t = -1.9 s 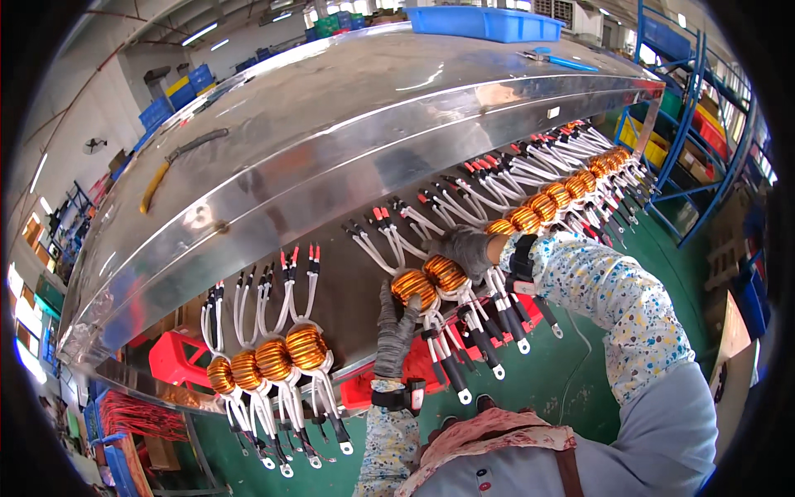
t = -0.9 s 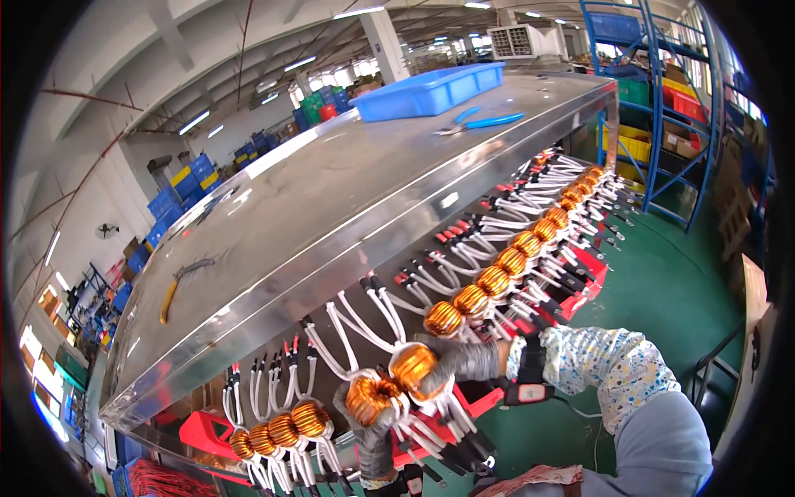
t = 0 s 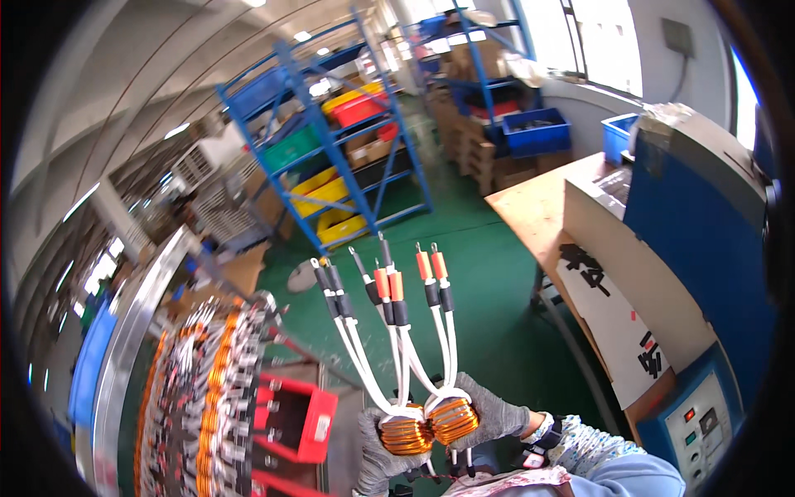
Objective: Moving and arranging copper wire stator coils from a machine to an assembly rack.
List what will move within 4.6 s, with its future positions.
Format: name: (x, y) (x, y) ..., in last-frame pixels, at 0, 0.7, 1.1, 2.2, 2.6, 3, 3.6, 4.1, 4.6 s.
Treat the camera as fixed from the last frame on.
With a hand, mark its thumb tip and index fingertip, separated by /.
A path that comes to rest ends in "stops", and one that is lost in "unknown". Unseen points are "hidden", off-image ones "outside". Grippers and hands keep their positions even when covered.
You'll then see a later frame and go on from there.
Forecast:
copper coil with white leads: (405, 434) (464, 259) (502, 176) (640, 194) (643, 177) (644, 175) (644, 175) hidden hidden
copper coil with white leads: (452, 419) (492, 244) (523, 178) (625, 180) (632, 183) (633, 182) (633, 182) hidden hidden
left hand: (432, 455)/(386, 416) (475, 284)/(465, 241) (506, 198)/(503, 170) (635, 191)/(651, 196) (631, 175)/(646, 175) (562, 172)/(571, 173) (525, 223)/(530, 231) (522, 279)/(526, 290) (465, 413)/(456, 422)
right hand: (453, 445)/(439, 398) (481, 279)/(497, 244) (510, 202)/(527, 184) (619, 190)/(627, 202) (625, 196)/(640, 211) (590, 198)/(591, 199) (529, 231)/(533, 238) (506, 311)/(507, 320) (436, 424)/(435, 431)

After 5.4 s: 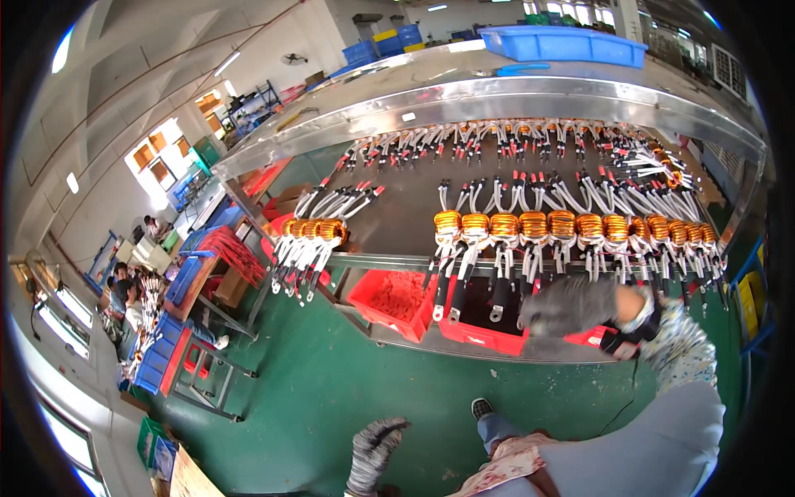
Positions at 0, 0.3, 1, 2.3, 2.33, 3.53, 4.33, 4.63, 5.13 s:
copper coil with white leads: (448, 224) (448, 224) (459, 232) (423, 256) (424, 261) hidden hidden hidden hidden
copper coil with white leads: (476, 225) (476, 225) (490, 240) (448, 259) (452, 268) hidden hidden hidden hidden
left hand: (401, 435)/(401, 422) (373, 341)/(376, 331) (457, 243)/(460, 230) (431, 280)/(431, 242) (429, 285)/(434, 248) unknown
right hand: (536, 329)/(535, 325) (516, 237)/(523, 235) (503, 258)/(494, 221) (430, 284)/(457, 244) (433, 295)/(461, 252) unknown

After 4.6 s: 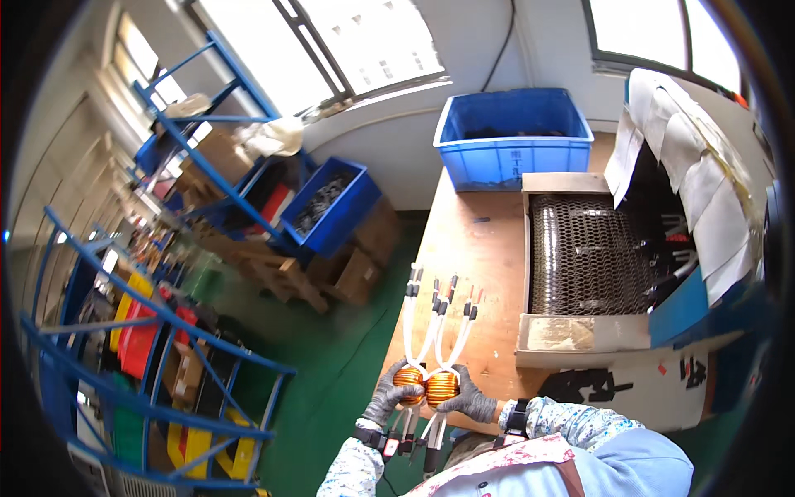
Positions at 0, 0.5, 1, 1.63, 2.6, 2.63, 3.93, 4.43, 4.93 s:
copper coil with white leads: (409, 384) (410, 364) (414, 363) (414, 362) (412, 361) (410, 360) (608, 236) (620, 221) (620, 221)
copper coil with white leads: (442, 388) (428, 380) (430, 379) (430, 379) (430, 375) (428, 376) (621, 268) (626, 261) (626, 261)
left hand: (422, 393)/(414, 366) (416, 375)/(415, 350) (432, 401)/(427, 359) (432, 401)/(428, 364) (420, 374)/(417, 352) (418, 372)/(416, 351) (605, 238)/(609, 220) (511, 295)/(525, 279) (463, 421)/(475, 418)
right hand: (435, 412)/(445, 371) (420, 395)/(436, 365) (503, 351)/(502, 333) (488, 340)/(498, 317) (420, 381)/(423, 371) (419, 380)/(421, 370) (612, 281)/(624, 279) (598, 321)/(610, 306) (480, 437)/(491, 426)

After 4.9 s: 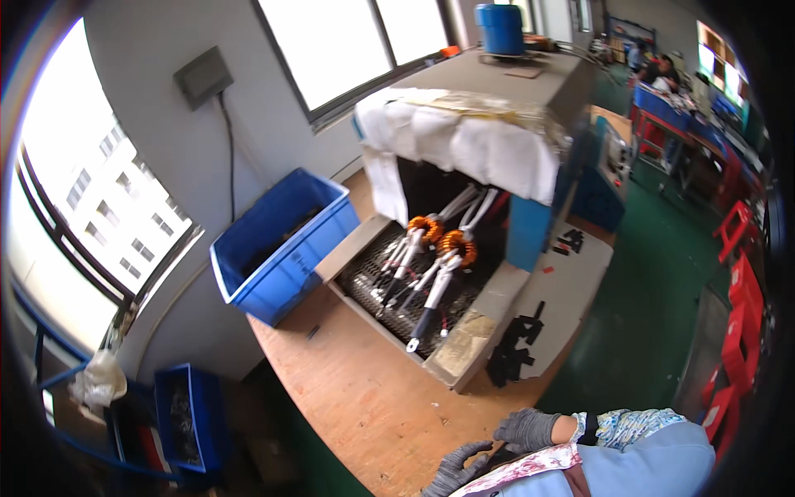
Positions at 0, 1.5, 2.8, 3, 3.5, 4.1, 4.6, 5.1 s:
copper coil with white leads: hidden hidden hidden hidden hidden (755, 293) (710, 366) (659, 436)
copper coil with white leads: hidden hidden hidden hidden hidden (747, 298) (710, 339) (658, 405)
left hand: (483, 457)/(486, 446) (736, 262)/(736, 267) unknown
right hand: (507, 447)/(501, 435) (757, 310)/(758, 310) unknown

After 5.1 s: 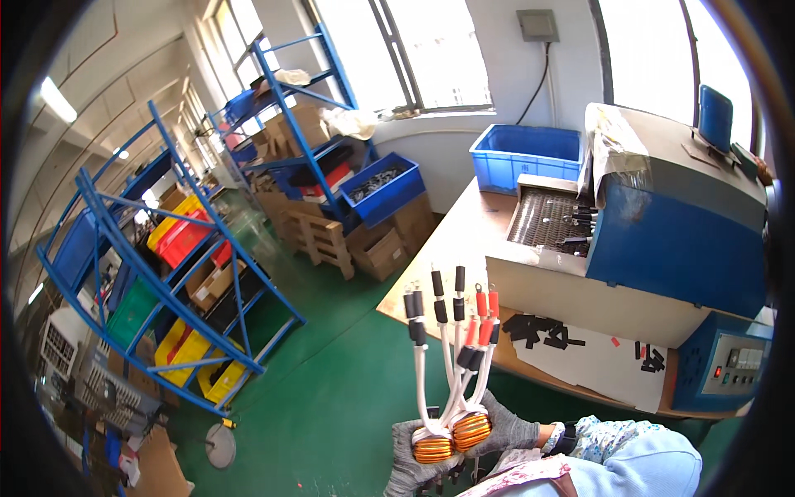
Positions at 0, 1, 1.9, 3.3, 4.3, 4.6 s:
copper coil with white leads: (432, 447) (477, 220) (526, 213) (535, 200) hidden hidden
copper coil with white leads: (471, 430) (500, 237) (521, 239) (535, 224) hidden hidden
left hand: (461, 459)/(424, 427) (479, 235)/(485, 217) (526, 212)/(535, 210) (459, 306)/(465, 308) (535, 429)/(539, 434) (589, 454)/(588, 459)
right hand: (466, 456)/(464, 395) (488, 243)/(503, 240) (515, 234)/(535, 252) (487, 268)/(490, 262) (496, 485)/(497, 487) outside

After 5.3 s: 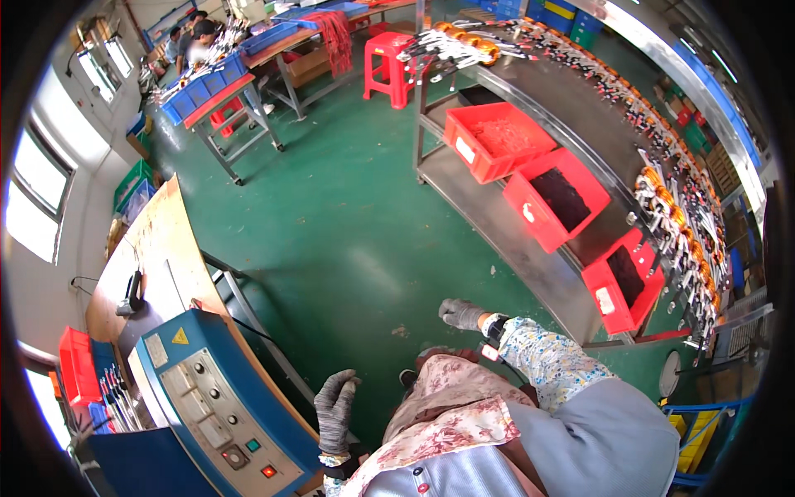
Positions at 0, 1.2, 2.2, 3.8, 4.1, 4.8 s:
copper coil with white leads: hidden (153, 447) (153, 447) (158, 433) (150, 423) (138, 411)
left hand: (350, 385)/(352, 375) (155, 400)/(156, 394) unknown
right hand: (445, 320)/(443, 316) (196, 313)/(192, 314) (152, 377)/(149, 379) (145, 393)/(142, 399) (132, 384)/(132, 390) (105, 371)/(108, 380)

